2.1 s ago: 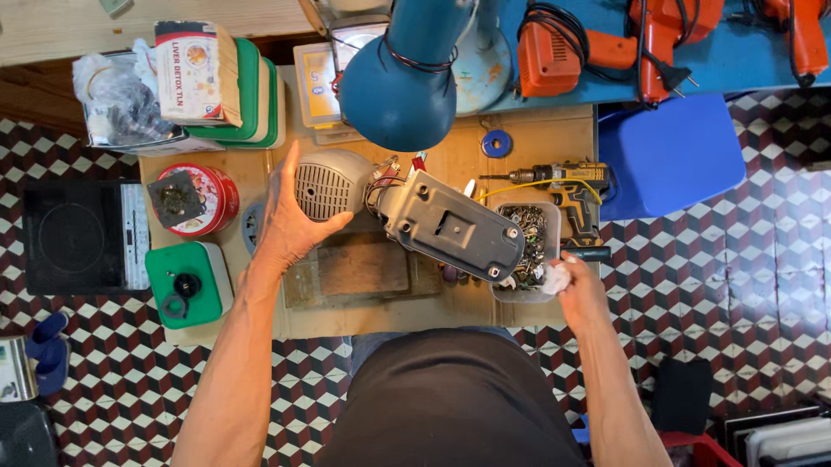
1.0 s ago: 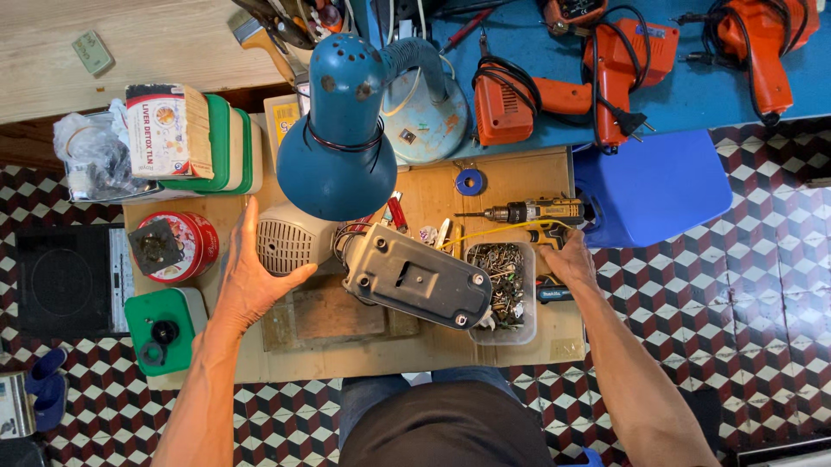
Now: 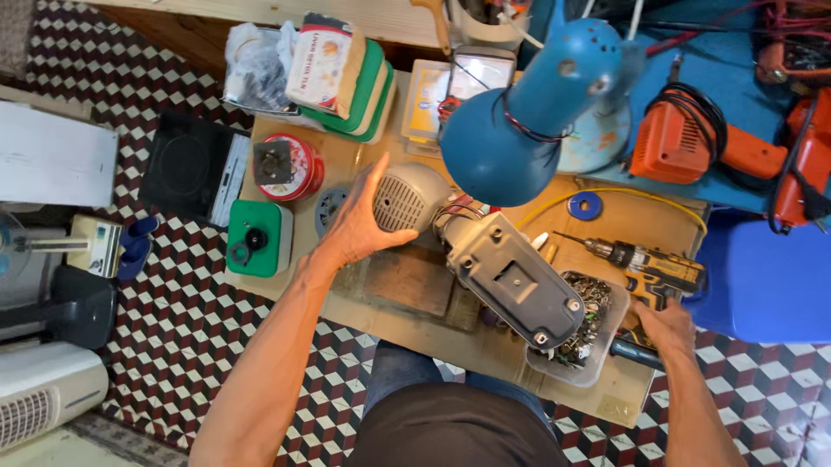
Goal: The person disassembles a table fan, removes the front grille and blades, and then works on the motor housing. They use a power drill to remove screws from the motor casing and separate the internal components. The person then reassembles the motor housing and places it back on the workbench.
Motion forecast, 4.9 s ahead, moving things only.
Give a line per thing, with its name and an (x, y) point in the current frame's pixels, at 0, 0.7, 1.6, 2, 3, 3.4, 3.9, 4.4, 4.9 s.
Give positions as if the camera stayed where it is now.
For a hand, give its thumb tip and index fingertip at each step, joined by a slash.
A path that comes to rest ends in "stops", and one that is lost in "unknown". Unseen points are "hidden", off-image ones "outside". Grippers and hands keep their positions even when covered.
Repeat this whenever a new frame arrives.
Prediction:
yellow and black cordless drill: (653, 278) (807, 395) (440, 325) (411, 274) (401, 241) (402, 243) (387, 241) (408, 251) (453, 372)
grey vented motor housing: (409, 200) (413, 198) (427, 212) (424, 211) (427, 206) (428, 203) (425, 201) (426, 202) (425, 210)
left hand: (413, 237)/(381, 152) (424, 235)/(396, 154) (445, 251)/(418, 167) (444, 252)/(416, 166) (450, 246)/(421, 162) (454, 245)/(422, 159) (448, 242)/(417, 156) (449, 244)/(419, 156) (442, 249)/(415, 164)
right hand: (622, 294)/(660, 295) (750, 401)/(800, 409) (408, 333)/(437, 317) (388, 288)/(421, 257) (386, 262)/(426, 256) (387, 264)/(424, 255) (383, 264)/(412, 236) (395, 274)/(429, 260) (432, 358)/(457, 350)

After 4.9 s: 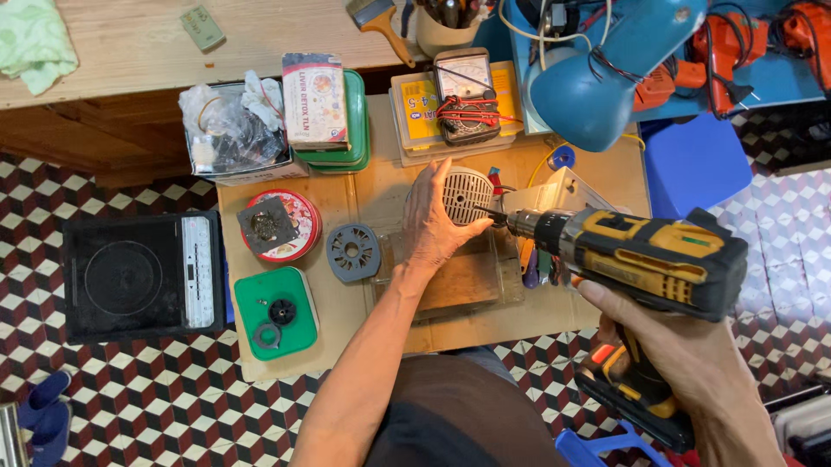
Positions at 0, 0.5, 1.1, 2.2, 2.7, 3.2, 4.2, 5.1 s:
yellow and black cordless drill: (639, 272) (621, 332) (544, 332) (695, 250) (616, 217) (627, 200) stops
grey vented motor housing: (465, 196) (465, 201) (453, 210) (442, 214) (429, 224) (426, 221) (414, 189) (439, 185)
left hand: (488, 225)/(445, 158) (490, 231)/(450, 162) (472, 239)/(435, 173) (454, 241)/(417, 172) (448, 239)/(403, 182) (449, 236)/(397, 173) (437, 223)/(384, 164) (451, 214)/(428, 149)
right hand: (587, 287)/(589, 277) (580, 343)/(583, 332) (519, 324)/(514, 317) (675, 246)/(659, 243) (592, 231)/(584, 240) (507, 205)/(502, 204) (502, 178)/(501, 177) (453, 204)/(459, 198)

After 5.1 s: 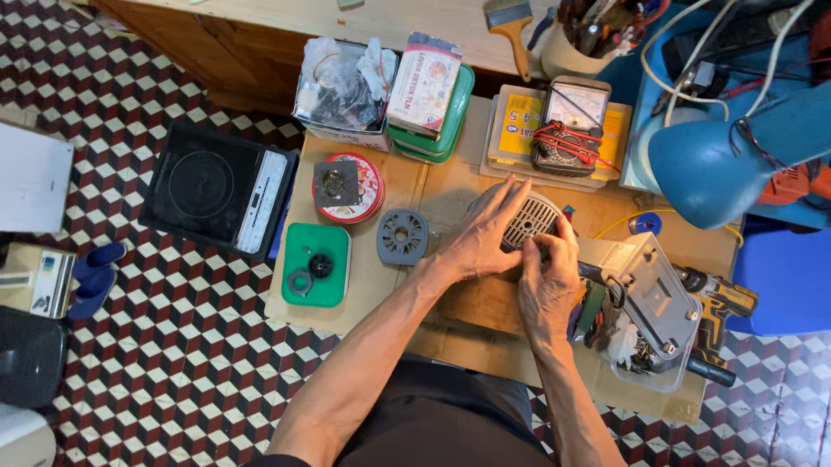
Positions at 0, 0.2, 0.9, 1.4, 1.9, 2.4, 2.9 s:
grey vented motor housing: (522, 219) (521, 220) (512, 214) (520, 222) (528, 236) (518, 236) (527, 232)
grey appliance stand with flat base: (645, 291) (645, 291) (645, 291) (645, 291) (645, 291) (621, 286) (622, 289)
left hand: (522, 252)/(525, 180) (523, 244)/(531, 216) (311, 237)/(308, 232) (419, 263)/(407, 214) (498, 270)/(543, 208) (493, 265)/(540, 207) (503, 271)/(545, 194)
right hand: (529, 244)/(537, 240) (529, 245)/(537, 236) (502, 242)/(530, 228) (524, 254)/(543, 235) (592, 304)/(659, 268) (576, 294)/(644, 243) (576, 294)/(641, 245)

